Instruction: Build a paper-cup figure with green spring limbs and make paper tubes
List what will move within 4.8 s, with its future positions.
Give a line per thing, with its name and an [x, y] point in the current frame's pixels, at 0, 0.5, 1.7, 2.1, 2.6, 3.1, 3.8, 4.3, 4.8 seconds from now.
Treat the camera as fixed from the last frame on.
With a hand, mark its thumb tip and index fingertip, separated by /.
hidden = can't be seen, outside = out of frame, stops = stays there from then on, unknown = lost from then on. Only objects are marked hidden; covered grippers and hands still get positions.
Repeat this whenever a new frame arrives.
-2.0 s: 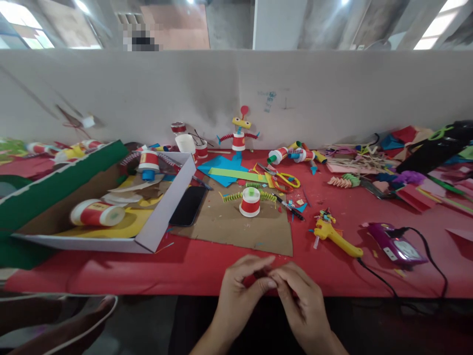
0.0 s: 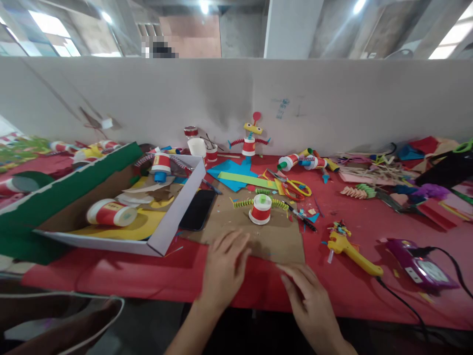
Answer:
paper cup with green spring arms: [261, 209] [261, 209] [261, 206] [261, 206] [253, 196] [257, 200] stops
left hand: [243, 249]/[249, 232] [251, 281]/[276, 273] [263, 212]/[258, 184] [261, 210]/[259, 183] [252, 199]/[249, 175] [251, 193]/[244, 170] [209, 179]/[212, 179] [214, 193]/[220, 184] [215, 183]/[219, 179]
right hand: [286, 275]/[277, 266] [302, 266]/[295, 266] [325, 222]/[319, 211] [301, 189]/[296, 182] [307, 191]/[305, 184] [297, 194]/[294, 190] [294, 196]/[291, 191] [293, 196]/[290, 193] [303, 191]/[298, 188]

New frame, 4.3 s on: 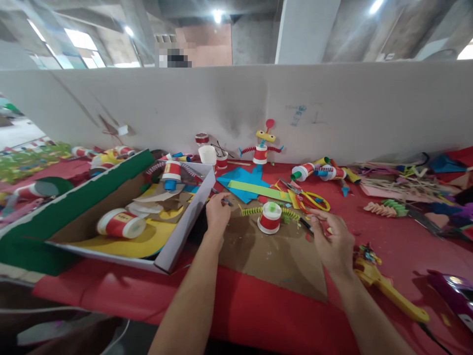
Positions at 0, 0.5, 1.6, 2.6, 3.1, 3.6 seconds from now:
left hand: [225, 206]/[231, 195] [227, 195]/[231, 190] [217, 183]/[235, 187] [240, 196]/[244, 200] [226, 230]/[232, 226] [255, 284]/[263, 267]
right hand: [315, 217]/[311, 211] [328, 212]/[320, 207] [318, 216]/[314, 213] [303, 230]/[298, 225] [308, 230]/[301, 225] [281, 277]/[264, 270]

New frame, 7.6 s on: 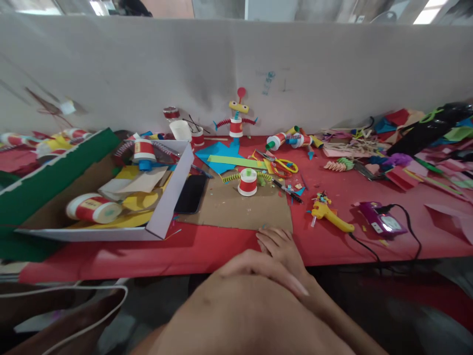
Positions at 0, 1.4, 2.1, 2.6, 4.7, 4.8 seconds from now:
blue paper sheet: [220, 157] [220, 157] [220, 157] hidden hidden [225, 229]
left hand: [248, 318]/[274, 299] [204, 202]/[200, 184] [207, 155]/[210, 152] unknown
right hand: [264, 241]/[255, 236] [233, 147]/[234, 151] [228, 134]/[234, 128] [238, 133]/[243, 129] [282, 154]/[272, 162] [286, 181]/[266, 194]

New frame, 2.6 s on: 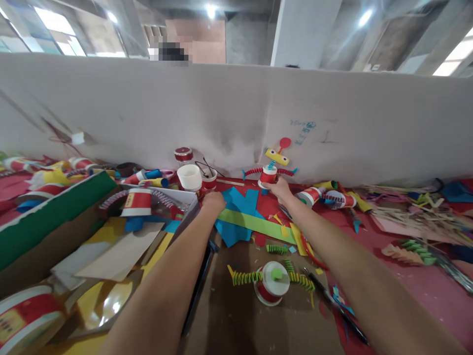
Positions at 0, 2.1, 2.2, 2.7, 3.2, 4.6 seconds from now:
right hand: [261, 183]/[268, 176] [379, 315]/[343, 303] outside outside outside outside

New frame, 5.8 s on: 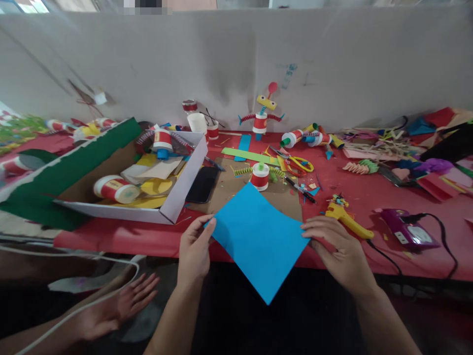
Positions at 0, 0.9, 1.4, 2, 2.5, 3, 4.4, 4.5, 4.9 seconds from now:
blue paper sheet: [259, 239] [264, 248] [266, 228] [266, 228] [265, 228] [262, 228] [267, 228] stops
left hand: [216, 221]/[214, 217] [211, 255]/[236, 246] [233, 224]/[229, 225] [236, 221]/[238, 216] [234, 220]/[238, 214] [236, 221]/[240, 215] [253, 234]/[252, 213] [254, 235]/[252, 213] [257, 230]/[253, 215]
right hand: [309, 236]/[301, 236] [307, 271]/[285, 255] [297, 238]/[305, 222] [293, 236]/[292, 224] [291, 235]/[292, 224] [291, 236]/[289, 224] [269, 265]/[269, 234] [277, 265]/[276, 235] [295, 260]/[292, 237]

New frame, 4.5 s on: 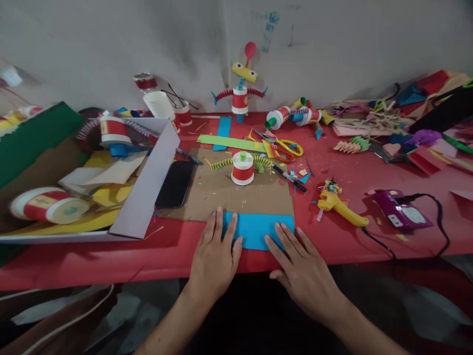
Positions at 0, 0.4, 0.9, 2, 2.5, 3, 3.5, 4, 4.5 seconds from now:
blue paper sheet: [254, 230] [256, 232] [276, 219] [205, 177] [180, 154] [186, 150] [248, 178] [211, 176] [200, 164]
scissors with red and yellow handles: [282, 145] [282, 145] [282, 145] [282, 145] [274, 140] [280, 160] [295, 215] [328, 240] [295, 302]
left hand: [241, 240]/[236, 215] [243, 234]/[238, 216] [257, 232]/[247, 234] [204, 188]/[199, 181] [181, 158]/[181, 163] [194, 163]/[190, 165] [251, 203]/[246, 196] [218, 187]/[210, 184] [203, 168]/[196, 172]
right hand: [268, 270]/[265, 237] [288, 262]/[283, 237] [284, 254]/[286, 223] [289, 149]/[288, 143] [283, 153]/[280, 142] unknown

